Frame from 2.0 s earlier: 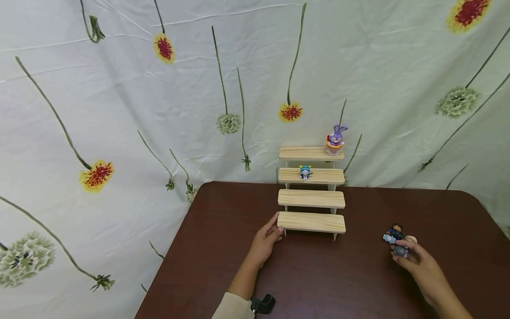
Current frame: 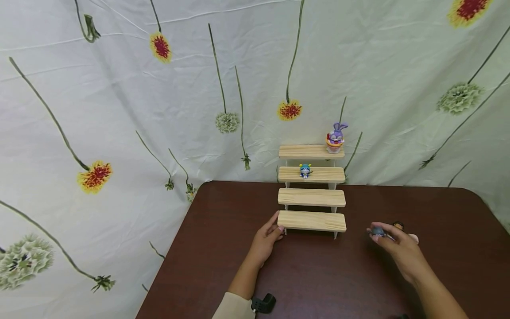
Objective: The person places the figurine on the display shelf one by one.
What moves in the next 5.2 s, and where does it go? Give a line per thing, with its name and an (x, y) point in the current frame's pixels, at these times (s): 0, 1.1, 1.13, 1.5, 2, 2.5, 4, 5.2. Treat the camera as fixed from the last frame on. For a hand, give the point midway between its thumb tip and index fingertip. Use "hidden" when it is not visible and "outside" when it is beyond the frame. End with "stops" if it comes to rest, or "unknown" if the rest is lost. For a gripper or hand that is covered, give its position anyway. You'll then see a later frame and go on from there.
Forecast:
small gray-hooded figurine: (378, 232) (364, 218) (364, 218) (358, 212) (355, 203) (351, 193) (337, 171) (330, 168)
right hand: (361, 229) (350, 217) (349, 216) (343, 210) (340, 200) (338, 189) (324, 168) (319, 166)

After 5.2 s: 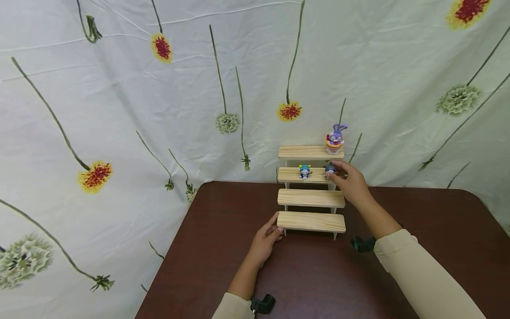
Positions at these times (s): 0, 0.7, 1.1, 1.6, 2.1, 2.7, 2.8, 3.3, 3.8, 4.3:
right hand: (319, 167) (318, 167) (318, 167) (323, 165) (335, 165) (348, 171) (350, 173) (360, 187) (368, 201) (374, 215)

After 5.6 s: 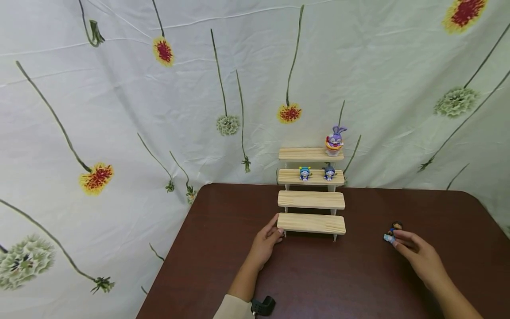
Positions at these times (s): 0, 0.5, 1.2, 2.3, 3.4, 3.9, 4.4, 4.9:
tiny light blue figurine: (389, 238) (390, 238) (390, 238) (388, 240) (391, 238) (390, 234) (382, 229) (373, 225)
right hand: (381, 235) (382, 235) (381, 233) (378, 238) (380, 235) (376, 231) (370, 227) (360, 221)

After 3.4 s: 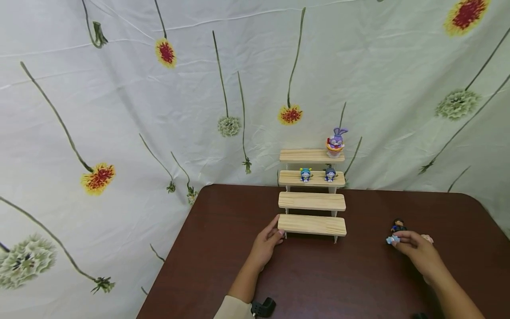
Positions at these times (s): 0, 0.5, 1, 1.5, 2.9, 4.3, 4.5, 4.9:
tiny light blue figurine: (392, 240) (391, 236) (383, 231) (374, 226) (342, 215) (320, 203) (318, 202) (313, 197)
right hand: (381, 237) (377, 233) (371, 228) (361, 223) (331, 213) (308, 201) (306, 199) (301, 196)

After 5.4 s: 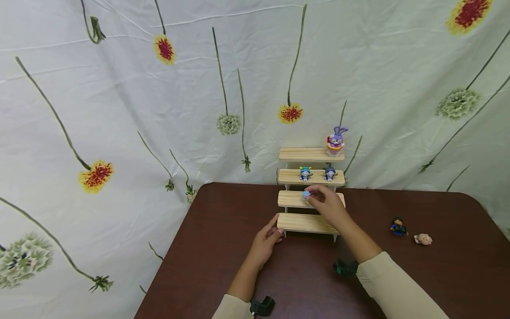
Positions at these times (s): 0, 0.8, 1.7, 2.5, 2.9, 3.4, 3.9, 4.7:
right hand: (295, 194) (293, 196) (294, 196) (298, 194) (305, 192) (315, 191) (329, 191) (355, 197)

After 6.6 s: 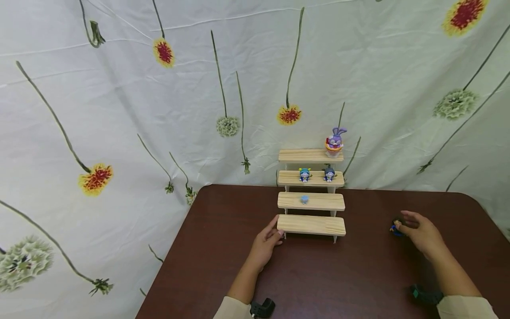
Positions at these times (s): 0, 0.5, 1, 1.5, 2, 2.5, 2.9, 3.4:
dark-haired figurine in blue outfit: (396, 228) (392, 229) (383, 230) (380, 232) (382, 231) (382, 228) (379, 224) (373, 218)
right hand: (387, 216) (385, 218) (374, 223) (369, 227) (368, 227) (369, 224) (367, 220) (362, 214)

